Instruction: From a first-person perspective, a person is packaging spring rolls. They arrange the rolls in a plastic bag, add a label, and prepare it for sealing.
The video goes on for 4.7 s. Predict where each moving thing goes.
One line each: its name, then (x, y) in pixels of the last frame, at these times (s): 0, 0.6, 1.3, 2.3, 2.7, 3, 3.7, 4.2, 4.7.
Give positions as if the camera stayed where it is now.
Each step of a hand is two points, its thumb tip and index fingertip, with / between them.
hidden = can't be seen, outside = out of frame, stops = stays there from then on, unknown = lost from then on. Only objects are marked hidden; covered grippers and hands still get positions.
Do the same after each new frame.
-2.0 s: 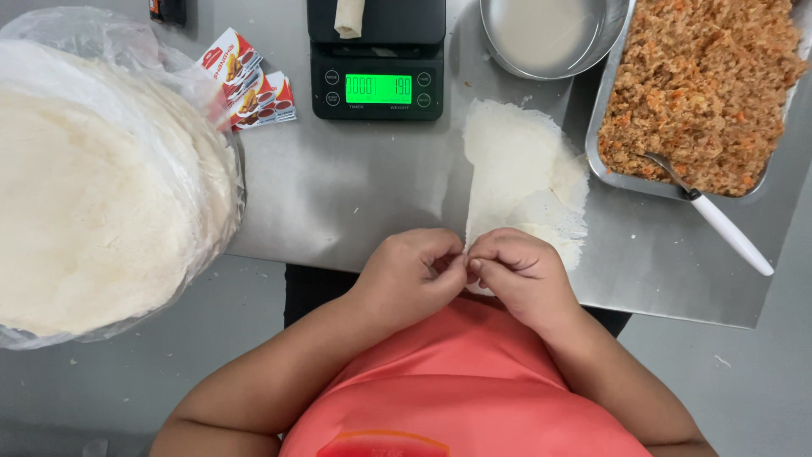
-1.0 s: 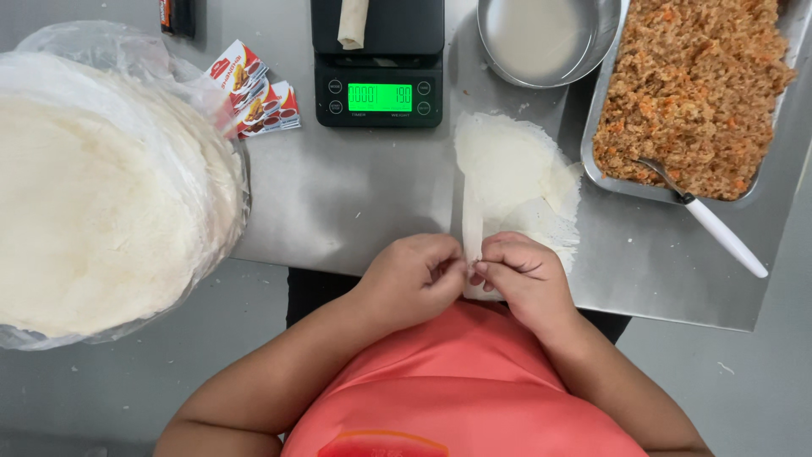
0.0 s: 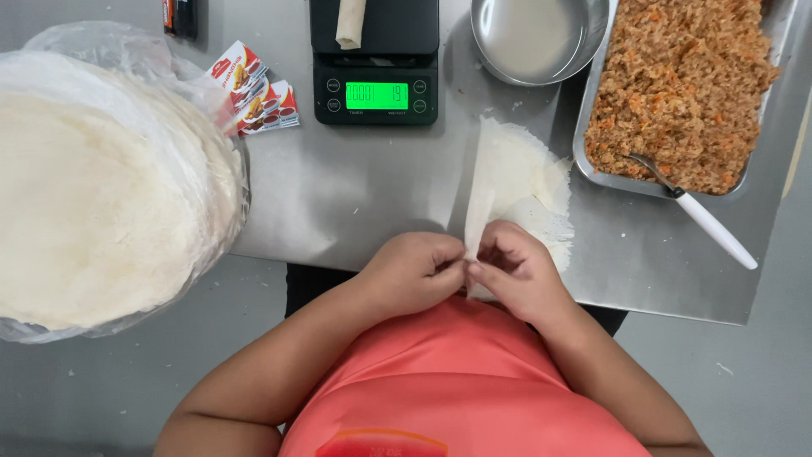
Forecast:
torn spring roll wrapper: (523, 193) (513, 192) (504, 203) (467, 224) (473, 219) (474, 219) (496, 238) (498, 250) (500, 238)
left hand: (459, 260)/(451, 278) (448, 255)/(432, 254) (449, 266)/(432, 269) (429, 227)/(426, 227) (435, 242)/(427, 244) (451, 242)/(436, 232) (437, 239)/(438, 223) (479, 238)/(465, 238) (453, 240)/(440, 259)
right hand: (476, 261)/(477, 256) (470, 264)/(469, 238) (487, 254)/(485, 234) (471, 219)/(478, 197) (480, 220)/(479, 186) (486, 218)/(486, 221) (540, 193)/(527, 198) (494, 224)/(517, 227) (522, 211)/(533, 219)

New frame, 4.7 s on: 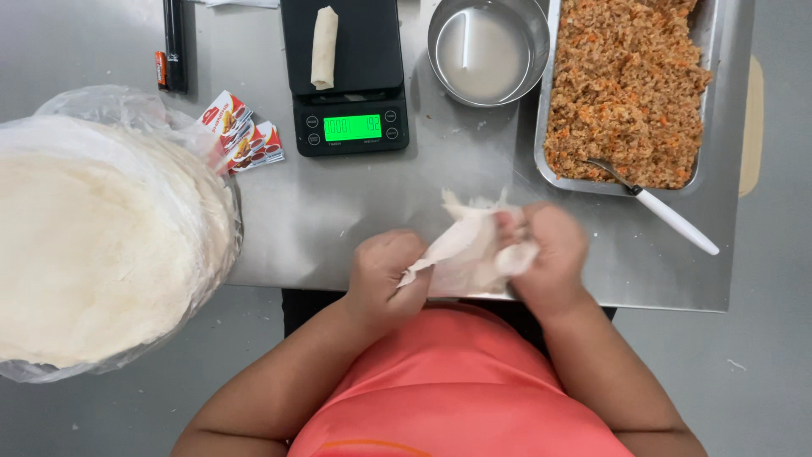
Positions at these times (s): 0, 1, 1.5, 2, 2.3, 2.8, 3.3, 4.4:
torn spring roll wrapper: (475, 248) (470, 213) (448, 251) (480, 218) (475, 216) (475, 220) (470, 248) (442, 195)
thin round spring roll wrapper: (447, 244) (387, 229) (147, 213) stops
white-handled fork: (651, 203) (651, 203) (651, 203) (651, 203) (651, 203) (651, 203) (651, 203) (626, 198)
left hand: (429, 252)/(419, 272) (343, 208)/(342, 207) (388, 292)/(375, 227) (437, 182)/(443, 151) (409, 286)/(435, 268) (428, 281)/(433, 266) (410, 237)/(391, 225) (543, 173)/(536, 176)
right hand: (493, 221)/(505, 227) (440, 295)/(423, 258) (459, 302)/(446, 277) (530, 211)/(532, 201) (497, 280)/(493, 257) (533, 281)/(543, 269) (497, 258)/(507, 231) (633, 211)/(636, 204)

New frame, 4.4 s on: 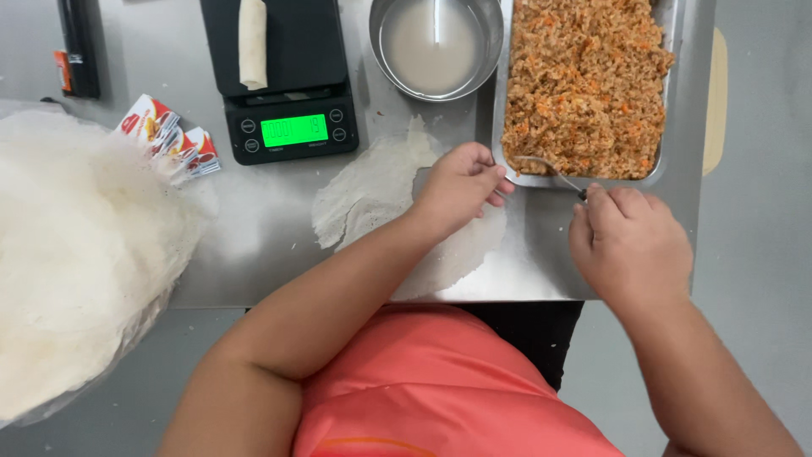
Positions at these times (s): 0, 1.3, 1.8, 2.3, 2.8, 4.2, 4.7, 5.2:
torn spring roll wrapper: (400, 197) (403, 215) (402, 217) (403, 216) (401, 218) (403, 217) (393, 210) (374, 213)
white-handled fork: (586, 196) (604, 217) (605, 218) (480, 260) (592, 196) (579, 194) stops
left hand: (503, 169)/(496, 172) (405, 320)/(417, 302) (403, 315)/(409, 312) (408, 318)/(415, 306) (408, 304)/(407, 300) (409, 304)/(397, 302) (425, 267)/(431, 241) (426, 268)/(424, 249)
right hand: (595, 205)/(597, 198) (599, 226)/(596, 215) (623, 242)/(623, 255) (489, 272)/(486, 257) (602, 208)/(605, 226) (436, 299)/(441, 277) (453, 263)/(440, 235) (420, 213)/(386, 193)

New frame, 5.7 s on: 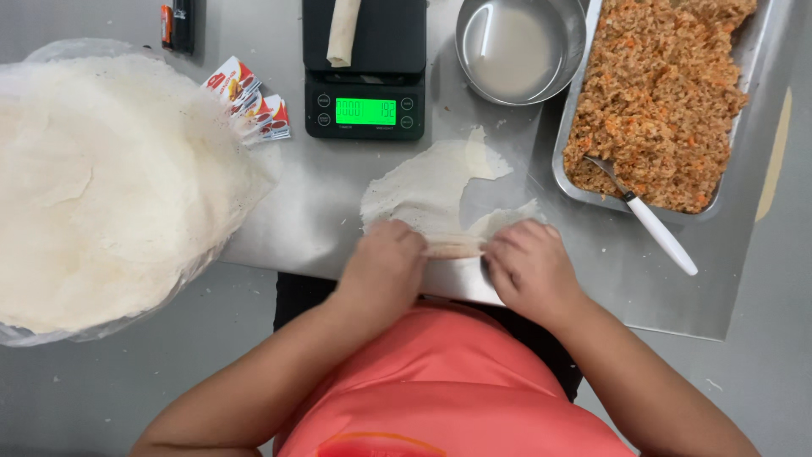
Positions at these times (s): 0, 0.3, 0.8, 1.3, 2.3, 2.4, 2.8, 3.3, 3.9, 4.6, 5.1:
portion of orange filling: (453, 248) (449, 238) (434, 253) hidden hidden hidden hidden hidden hidden hidden hidden
left hand: (424, 251)/(418, 250) (415, 263)/(421, 244) (397, 281)/(408, 252) (419, 253)/(415, 249) (428, 271)/(440, 248) (425, 271)/(442, 244) (432, 273)/(449, 244) (425, 270)/(433, 258) (433, 272)/(441, 251) (432, 269)/(438, 253) (441, 270)/(433, 256)
right hand: (488, 258)/(488, 253) (495, 262)/(480, 236) (478, 284)/(466, 257) (435, 272)/(424, 249) (447, 253)/(427, 223) (465, 252)/(444, 225) (488, 270)/(479, 250) (459, 258)/(453, 193) (444, 267)/(433, 177) (491, 206)/(497, 204) (463, 221)/(461, 213)

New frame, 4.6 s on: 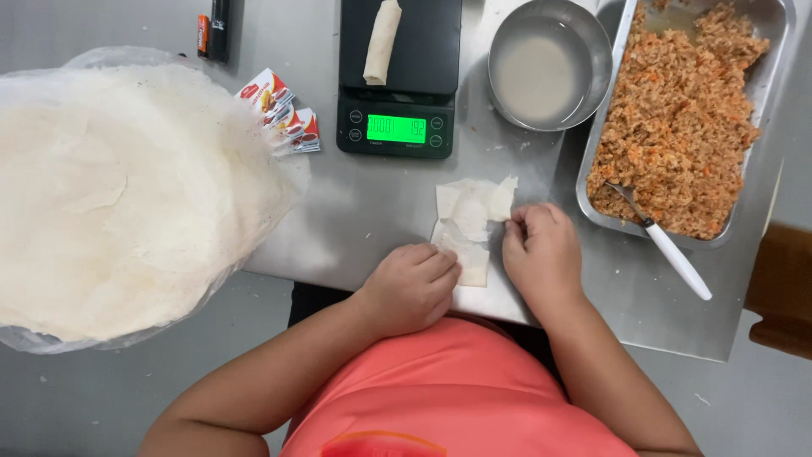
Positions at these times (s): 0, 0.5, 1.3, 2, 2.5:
right hand: (510, 225)/(516, 223) (486, 240)/(484, 233) (481, 233)/(489, 225) (481, 229)/(483, 213) (485, 241)/(484, 217)

